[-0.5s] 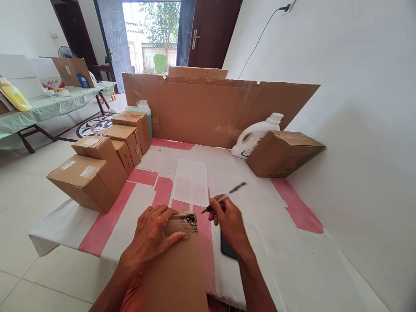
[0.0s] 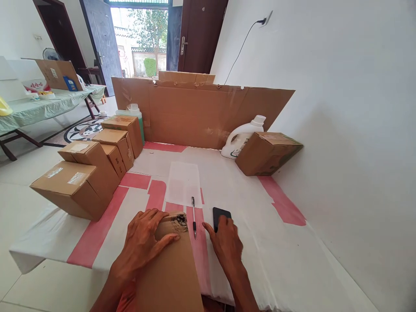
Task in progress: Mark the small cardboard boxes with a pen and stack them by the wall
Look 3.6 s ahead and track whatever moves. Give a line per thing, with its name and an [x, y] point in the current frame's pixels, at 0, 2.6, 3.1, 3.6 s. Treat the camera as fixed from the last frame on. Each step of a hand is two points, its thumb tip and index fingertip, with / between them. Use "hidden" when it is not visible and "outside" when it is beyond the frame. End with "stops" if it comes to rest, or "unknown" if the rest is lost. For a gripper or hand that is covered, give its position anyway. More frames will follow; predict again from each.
plain brown cardboard box with a dark corner hole: [169, 267] [165, 250] [170, 247] [148, 219]
left hand: [174, 232]/[171, 219] [149, 217]/[147, 199] [151, 271]/[145, 239] [111, 251]/[118, 217]

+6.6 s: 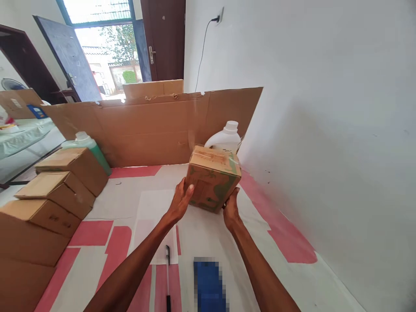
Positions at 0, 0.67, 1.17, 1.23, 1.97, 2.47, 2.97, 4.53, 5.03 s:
cardboard box with green print: [212, 178] [84, 272] [83, 282] [83, 282] outside hidden hidden hidden hidden
left hand: [191, 183]/[190, 174] [37, 308]/[75, 268] [90, 256]/[97, 247] [91, 257]/[98, 247] outside/[64, 301] outside outside unknown

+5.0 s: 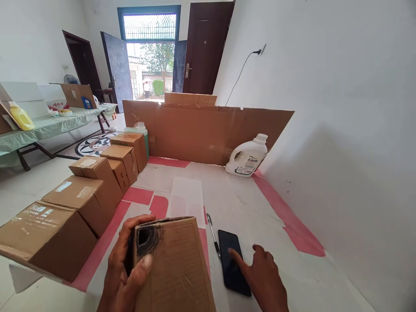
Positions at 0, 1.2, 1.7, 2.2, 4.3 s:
cardboard box with green print: [172, 267] [163, 262] [159, 263] [168, 264] [141, 261]
black and clear pen: [213, 235] hidden hidden [241, 240] hidden
left hand: [151, 246]/[148, 220] [160, 249]/[160, 220] [161, 253]/[162, 217] [163, 258]/[161, 221] [148, 259]/[149, 222]

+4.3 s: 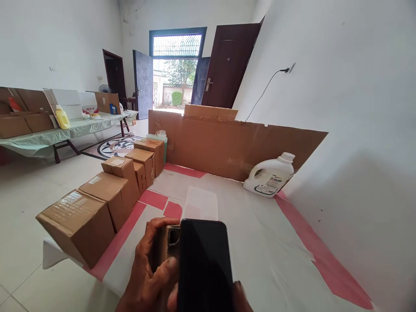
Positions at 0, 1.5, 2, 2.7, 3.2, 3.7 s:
cardboard box with green print: [168, 256] [170, 244] [204, 226] [235, 209] [288, 208] [319, 214]
left hand: [176, 255]/[174, 222] [148, 202]/[149, 193] unknown

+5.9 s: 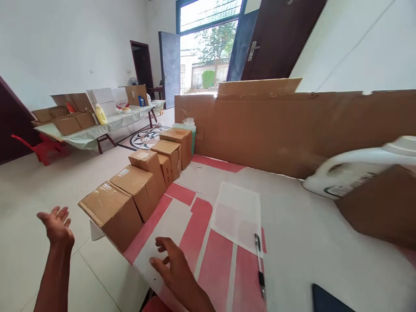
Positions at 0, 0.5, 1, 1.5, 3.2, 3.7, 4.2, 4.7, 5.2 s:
plain brown cardboard box with a dark corner hole: [112, 215] [164, 244] [215, 244] [221, 249] outside outside outside outside outside
black and clear pen: [259, 265] [259, 265] [259, 265] [259, 265] [259, 265] [259, 265] [259, 256] outside outside
right hand: [151, 257]/[152, 239] [179, 280]/[192, 245] [222, 277]/[229, 257] [246, 280]/[254, 253] [245, 269]/[232, 251] [233, 278]/[227, 252] [257, 270]/[249, 266] [272, 275]/[268, 279] [234, 280]/[230, 279]

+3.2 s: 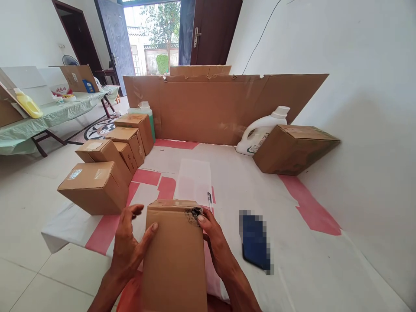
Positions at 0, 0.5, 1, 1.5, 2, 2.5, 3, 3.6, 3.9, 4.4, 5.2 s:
plain brown cardboard box with a dark corner hole: [174, 258] [175, 272] [173, 275] [169, 272] [167, 275] [170, 274] [171, 272] [170, 274] [169, 276] [155, 293] [173, 271]
black and clear pen: [209, 200] [209, 200] [213, 208] [249, 222] [224, 236] [224, 199] [222, 218] stops
dark smartphone: [255, 242] [255, 242] [255, 242] [255, 242] [255, 242] [255, 242] [252, 232] [252, 251] [217, 258] [187, 262] [248, 233]
left hand: [157, 221]/[147, 210] [182, 226]/[182, 221] [185, 239]/[185, 218] [187, 236]/[182, 220] [187, 238]/[182, 221] [186, 236]/[181, 220] [185, 230]/[182, 218] [185, 229]/[177, 215] [181, 230]/[174, 219] [164, 232]/[169, 230] [181, 223]/[175, 214]
right hand: [197, 216]/[190, 209] [190, 226]/[187, 211] [208, 215]/[205, 217] [216, 215]/[215, 219] [190, 227]/[188, 228] [216, 212]/[216, 214] [237, 233]/[251, 235] [244, 250]/[248, 248] [215, 270]/[208, 254] [214, 253]/[175, 257] [255, 227]/[248, 236]

